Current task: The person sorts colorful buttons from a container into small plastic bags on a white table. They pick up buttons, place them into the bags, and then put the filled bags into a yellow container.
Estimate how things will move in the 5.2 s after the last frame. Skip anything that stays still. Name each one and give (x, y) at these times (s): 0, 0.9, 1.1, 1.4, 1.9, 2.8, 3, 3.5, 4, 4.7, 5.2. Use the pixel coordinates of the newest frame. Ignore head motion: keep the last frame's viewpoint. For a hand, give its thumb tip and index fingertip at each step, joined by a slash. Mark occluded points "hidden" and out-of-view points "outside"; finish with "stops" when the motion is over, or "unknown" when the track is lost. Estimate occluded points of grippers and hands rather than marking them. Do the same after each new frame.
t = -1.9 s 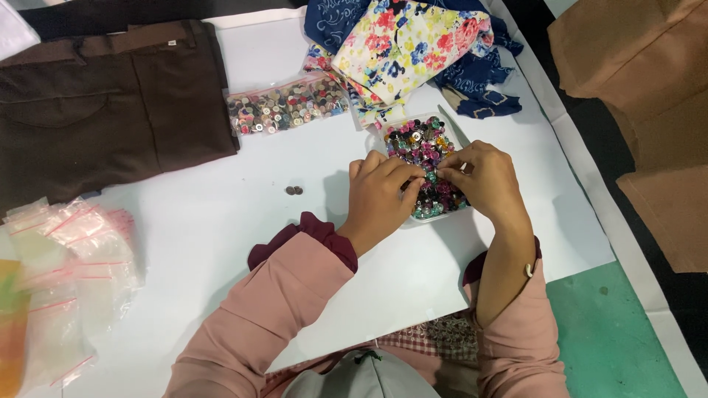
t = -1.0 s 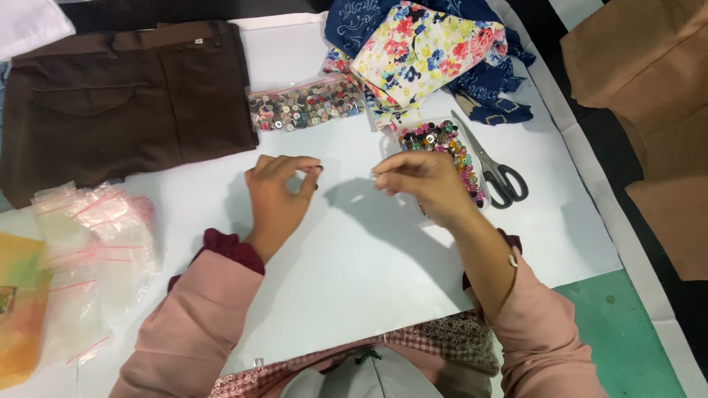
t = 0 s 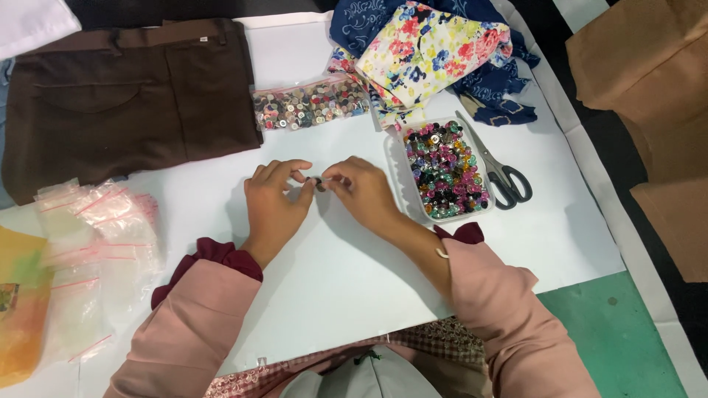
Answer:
dark round button: hidden hidden hidden hidden (421, 164) (305, 189) (305, 190) (312, 196) stops
dark round button: hidden hidden hidden hidden (463, 149) (322, 186) stops
left hand: (308, 183)/(309, 170) (430, 181)/(435, 177) (433, 177)/(436, 171) (442, 168)/(440, 168) (421, 166)/(421, 161) (295, 191)/(300, 187) (297, 195)/(300, 192) (302, 198)/(303, 185) (309, 201)/(306, 185) (378, 180)/(382, 171) (435, 169)/(443, 165)
right hand: (328, 183)/(325, 178) (465, 180)/(466, 170) (468, 176)/(467, 169) (467, 169)/(467, 165) (467, 152)/(473, 150) (335, 187)/(328, 182) (332, 190)/(326, 183) (330, 191)/(324, 182) (330, 193)/(323, 182) (466, 147)/(466, 139) (472, 172)/(466, 161)

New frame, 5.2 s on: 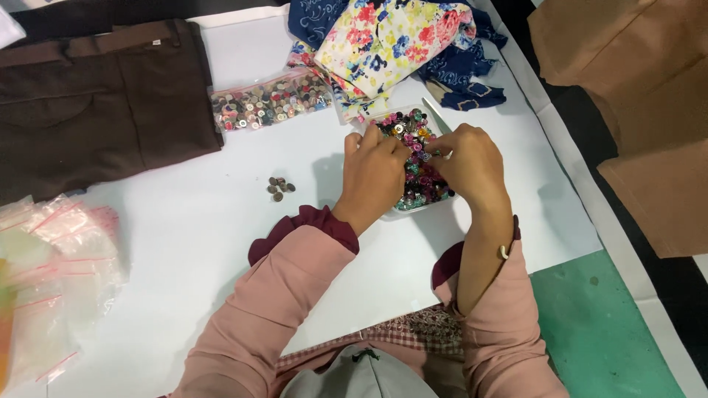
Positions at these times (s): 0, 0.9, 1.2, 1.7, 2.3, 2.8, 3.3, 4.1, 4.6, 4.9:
dark round button: hidden hidden (409, 136) (396, 134) (392, 142) (340, 162) (283, 203) stops
dark round button: hidden hidden hidden hidden hidden (401, 117) (293, 188) (294, 192) stops
left hand: (398, 161)/(405, 157) (405, 146)/(400, 146) (407, 141)/(405, 134) (392, 139)/(394, 132) (387, 150)/(391, 139) (337, 168)/(336, 159) (273, 208)/(277, 203) (209, 264)/(203, 256) (22, 397)/outside (31, 385)/outside
right hand: (437, 161)/(430, 151) (434, 144)/(432, 143) (428, 132)/(427, 132) (420, 135)/(422, 121) (413, 130)/(415, 117) (400, 123)/(404, 117) (303, 189)/(298, 187) (232, 222)/(222, 221) (81, 342)/(60, 347) (67, 364)/(45, 362)

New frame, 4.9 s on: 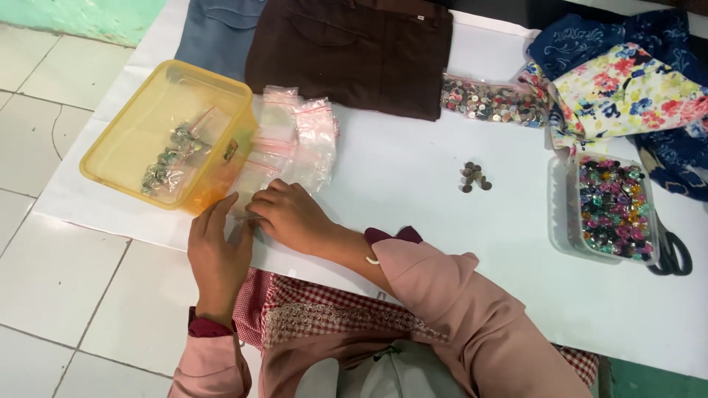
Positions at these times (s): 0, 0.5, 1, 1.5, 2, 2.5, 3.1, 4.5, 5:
small clear zip bag: (249, 195) (252, 196) (276, 181) (405, 191) (467, 137) (461, 155) (464, 161) (457, 153) (454, 154)
left hand: (245, 221)/(235, 196) (248, 218)/(237, 197) (260, 212)/(246, 184) (400, 203)/(411, 200) (478, 142)/(462, 143) (454, 152)/(458, 157) (475, 168)/(479, 136) (480, 162)/(475, 135) (475, 161)/(472, 133)
right hand: (262, 221)/(253, 211) (265, 205)/(267, 208) (296, 163)/(305, 160) (409, 169)/(413, 174) (507, 126)/(508, 118) (472, 156)/(474, 148) (480, 153)/(475, 147) (486, 138)/(488, 131) (492, 155)/(485, 150)

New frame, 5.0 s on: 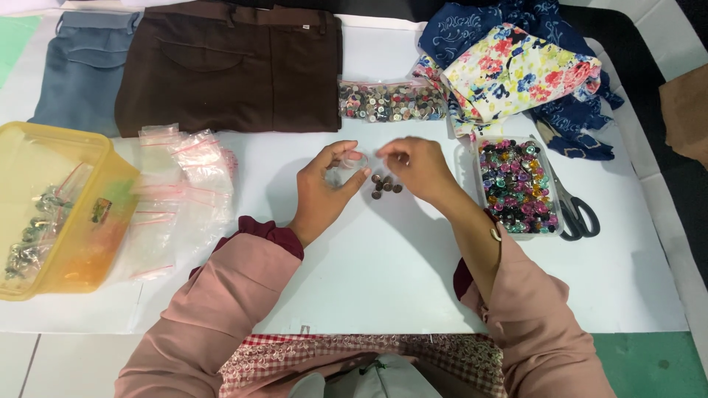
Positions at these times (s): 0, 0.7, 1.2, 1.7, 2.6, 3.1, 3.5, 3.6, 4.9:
right hand: (390, 159)/(381, 155) (383, 176)/(370, 175) (385, 182)/(374, 179) (375, 159)/(373, 150) (384, 199)/(383, 188) (382, 156)/(383, 145) (382, 156)/(378, 143) (374, 193)/(370, 174) (358, 178)/(363, 169)

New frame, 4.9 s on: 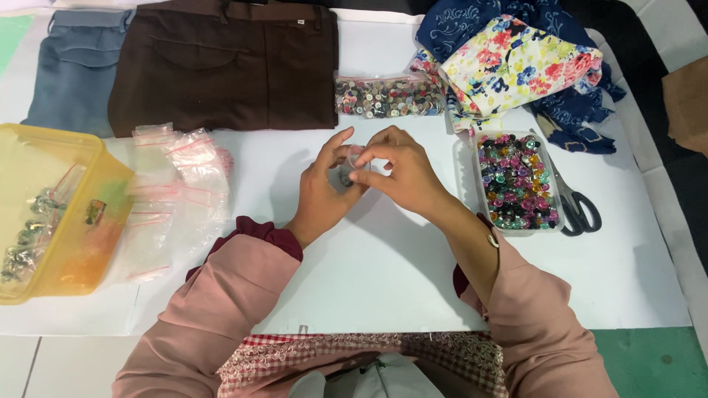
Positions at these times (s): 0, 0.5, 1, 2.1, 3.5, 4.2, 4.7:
small clear zip bag: (345, 171) (355, 174) (324, 180) outside hidden hidden hidden
left hand: (368, 180)/(350, 131) (353, 157)/(357, 152) (317, 162)/(320, 155) outside outside/(5, 268) (266, 170)/(272, 172) (480, 179)/(487, 167)
right hand: (354, 175)/(359, 166) (357, 158)/(360, 137) (325, 202)/(326, 188) (10, 238)/(13, 249) (37, 222)/(50, 226) (347, 153)/(341, 155) (563, 160)/(545, 150)

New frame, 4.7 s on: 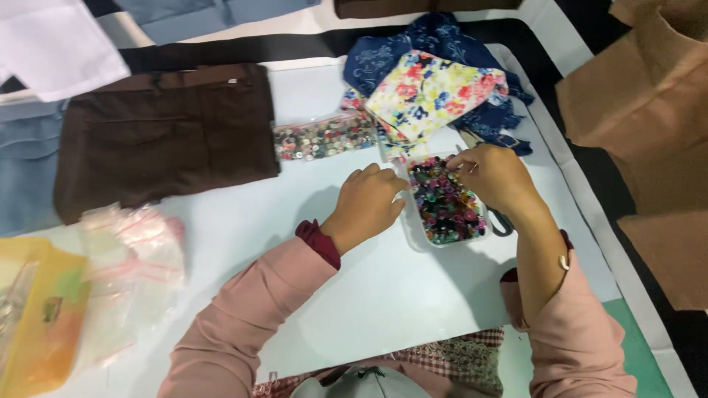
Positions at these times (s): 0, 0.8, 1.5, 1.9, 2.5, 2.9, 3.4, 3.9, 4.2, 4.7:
black round button: hidden hidden hidden (418, 199) (331, 211) stops
black round button: hidden hidden (436, 203) (439, 191) (344, 213) (334, 212) (338, 210) stops
left hand: (399, 204)/(404, 191) (432, 201)/(431, 195) (423, 201)/(420, 202) (412, 205)/(415, 195) (327, 212)/(330, 206) (323, 215)/(327, 206) (367, 217)/(372, 208) (429, 230)/(422, 223) (428, 216)/(425, 216) (428, 230)/(424, 226)
right hand: (464, 176)/(450, 169) (451, 196)/(448, 188) (440, 208)/(440, 202) (439, 193)/(441, 187) (347, 218)/(343, 209) (340, 214)/(332, 205) (421, 215)/(413, 204) (447, 229)/(441, 214) (453, 215)/(447, 203) (457, 216)/(452, 204)

